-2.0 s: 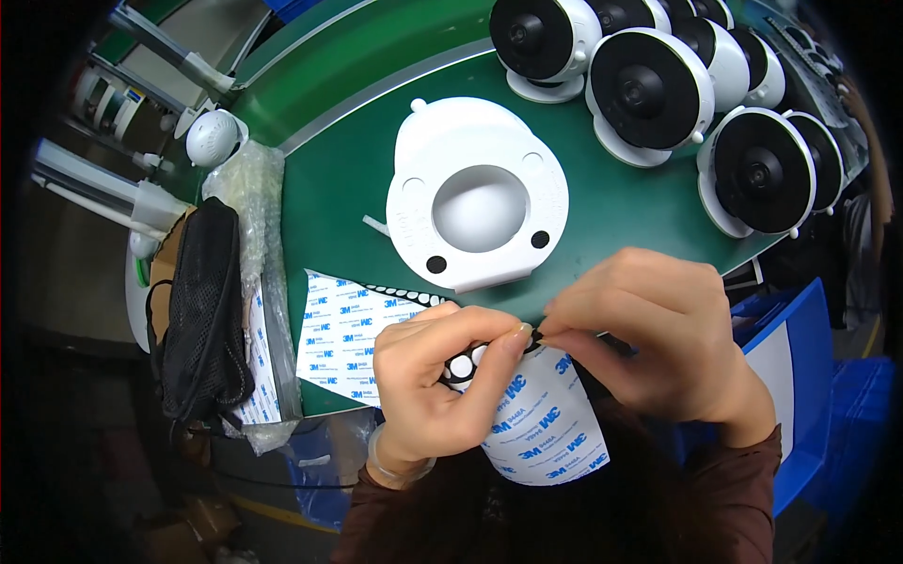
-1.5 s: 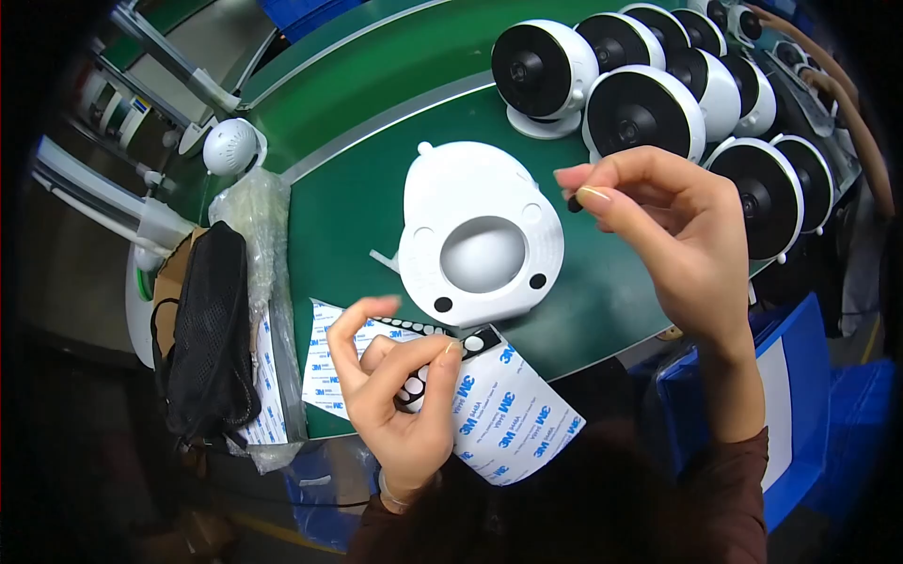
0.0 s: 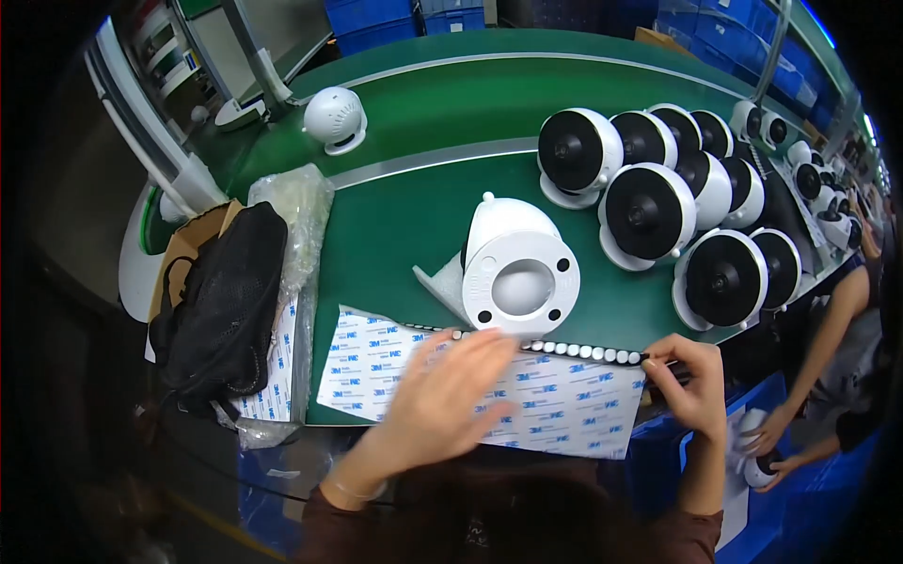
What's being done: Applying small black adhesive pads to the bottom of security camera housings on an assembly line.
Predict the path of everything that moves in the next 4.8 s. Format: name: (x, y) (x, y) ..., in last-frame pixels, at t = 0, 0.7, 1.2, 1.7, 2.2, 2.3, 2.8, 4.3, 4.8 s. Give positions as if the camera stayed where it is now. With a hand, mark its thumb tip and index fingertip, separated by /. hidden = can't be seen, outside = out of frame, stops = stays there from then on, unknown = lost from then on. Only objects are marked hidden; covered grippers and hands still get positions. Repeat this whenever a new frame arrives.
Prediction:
white round camera housing with black face: (519, 268) (519, 268) (519, 268) (519, 268) (519, 268) (519, 268) (519, 268) (514, 256) (533, 237)
3M sheet of black adhesive pads: (515, 392) (436, 430) (458, 440) (491, 434) (511, 437) (510, 436) (505, 428) (527, 363) (500, 391)
small black adhesive pad: hidden hidden hidden hidden (510, 408) (509, 407) (502, 413) (506, 268) hidden
left hand: (492, 404)/(501, 362) (392, 412)/(400, 420) (422, 416)/(430, 370) (485, 423)/(494, 406) (495, 413)/(505, 405) (494, 414)/(505, 404) (484, 416)/(483, 424) (492, 319)/(495, 316) (431, 351)/(442, 351)
right hand: (645, 367)/(646, 362) (470, 434)/(450, 397) (499, 438)/(487, 435) (538, 419)/(525, 405) (529, 415)/(535, 401) (529, 413)/(533, 401) (523, 415)/(525, 406) (531, 262)/(536, 256) (496, 164)/(507, 181)

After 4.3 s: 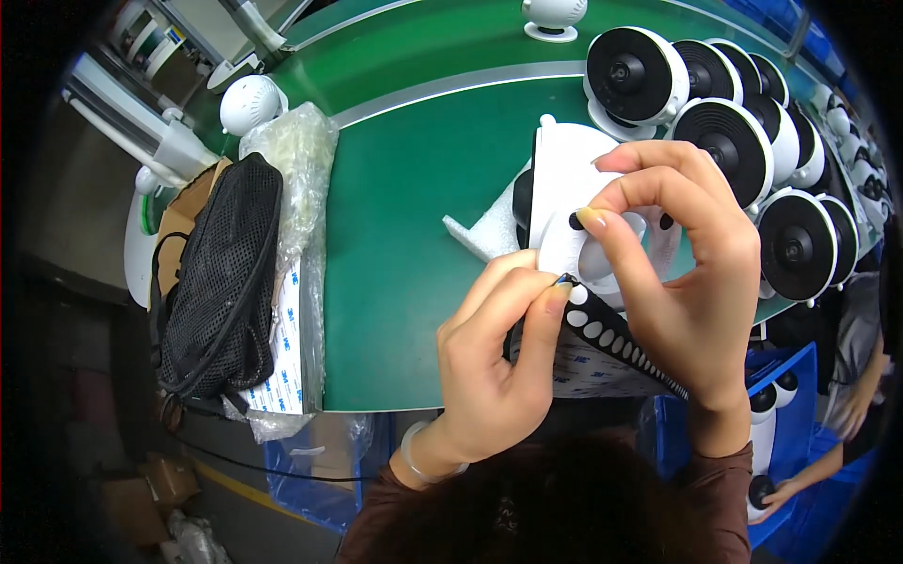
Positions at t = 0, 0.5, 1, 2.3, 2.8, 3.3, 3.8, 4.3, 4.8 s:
white round camera housing with black face: (586, 204) (625, 184) (384, 49) hidden (682, 22) stops
white round camera housing with black face: (253, 106) (253, 106) (253, 106) outside (557, 234) (502, 245) stops
3M sheet of black adhesive pads: (600, 350) (562, 384) (509, 393) (487, 395) (520, 403) (522, 398) (528, 395) (521, 415) (634, 413)
left hand: (556, 289)/(558, 283) (473, 329)/(487, 327) (433, 359)/(457, 356) (416, 354)/(424, 359) (412, 334)/(416, 341) (412, 334)/(422, 341) (413, 341)/(421, 351) (452, 398)/(458, 394) (434, 365)/(436, 369)
right hand: (610, 214)/(619, 207) (558, 79)/(570, 102) (419, 61)/(416, 55) (354, 32)/outside (562, 197)/(582, 170) (503, 223)/(492, 154) (519, 259)/(537, 178) (523, 411)/(520, 394) (489, 395)/(502, 393)

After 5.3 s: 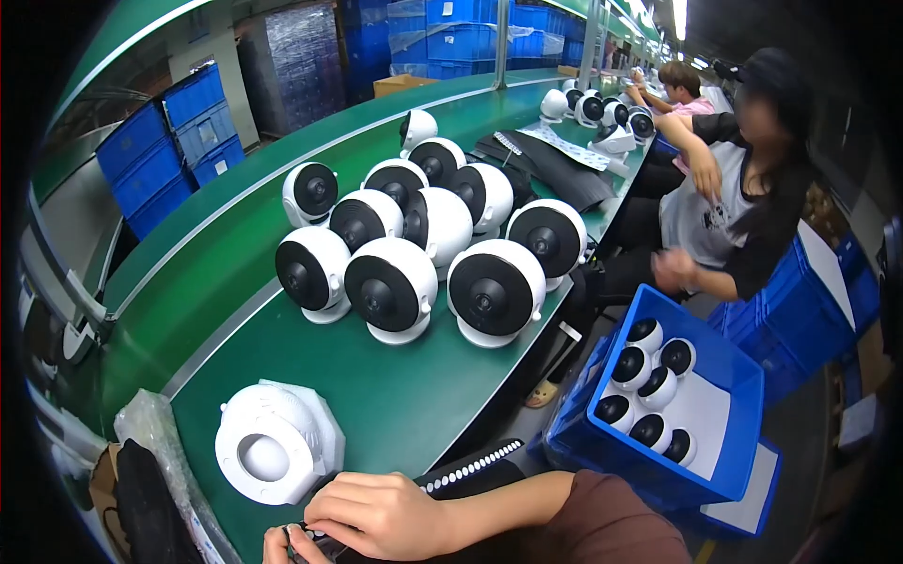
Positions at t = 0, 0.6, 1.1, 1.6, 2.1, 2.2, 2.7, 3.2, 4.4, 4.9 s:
3M sheet of black adhesive pads: (449, 477) (452, 478) (356, 516) (338, 518) (337, 520) (335, 521) (344, 531) (349, 534) (353, 514) (358, 529)
small black adhesive pad: hidden hidden hidden hidden hidden hidden hidden (348, 526) (323, 449) (322, 446)
left hand: (292, 522)/(299, 525) (302, 537)/(310, 542) (316, 510)/(311, 502) (313, 504)/(311, 497) (317, 506)/(308, 496) (316, 508)/(307, 499) (325, 532)/(320, 527) (337, 531)/(328, 530) (326, 509)/(313, 501) (325, 530)/(314, 526)
right hand: (318, 522)/(322, 514) (330, 530)/(328, 522) (313, 477)/(305, 471) (304, 478)/(297, 474) (302, 478)/(298, 477) (301, 478)/(298, 476) (358, 526)/(346, 513) (365, 524)/(353, 514) (325, 443)/(331, 437) (347, 453)/(333, 429)

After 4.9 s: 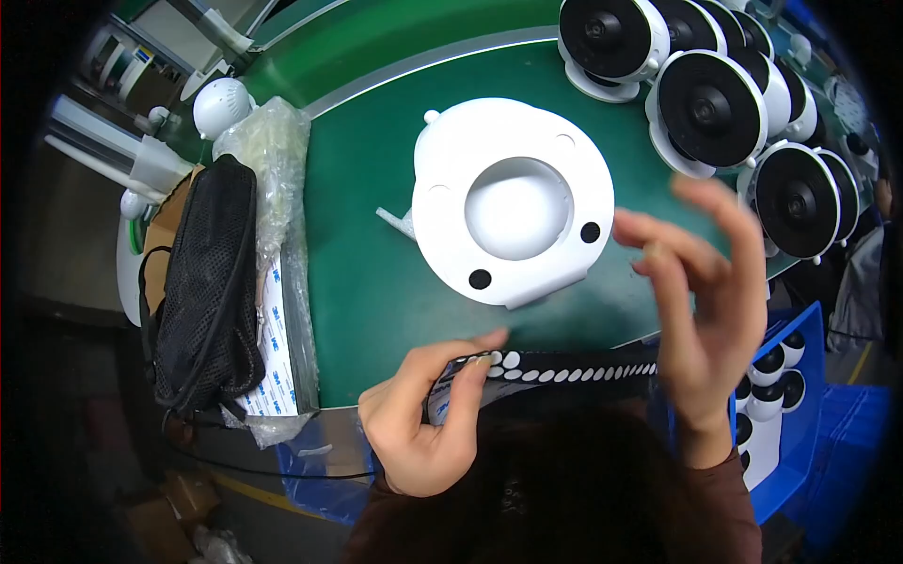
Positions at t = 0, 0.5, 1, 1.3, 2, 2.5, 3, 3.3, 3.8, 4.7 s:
3M sheet of black adhesive pads: (536, 375) (523, 384) (527, 382) (531, 382) (520, 377) (539, 356) (531, 353) (508, 373) (511, 377) (522, 375)
left hand: (480, 355)/(472, 344) (502, 381)/(473, 350) (509, 374)/(478, 355) (506, 375)/(478, 353) (495, 363)/(448, 319) (494, 325)/(452, 266) (498, 323)/(459, 267) (475, 350)/(450, 311) (486, 368)/(478, 349) (500, 354)/(480, 358)
right hand: (626, 263)/(629, 217) (555, 377)/(564, 362) (562, 375)/(571, 366) (563, 372)/(577, 356) (566, 402)/(569, 398) (586, 143)/(596, 145) (585, 145)/(601, 145) (656, 136)/(655, 62) (550, 372)/(550, 360) (559, 361)/(559, 353)

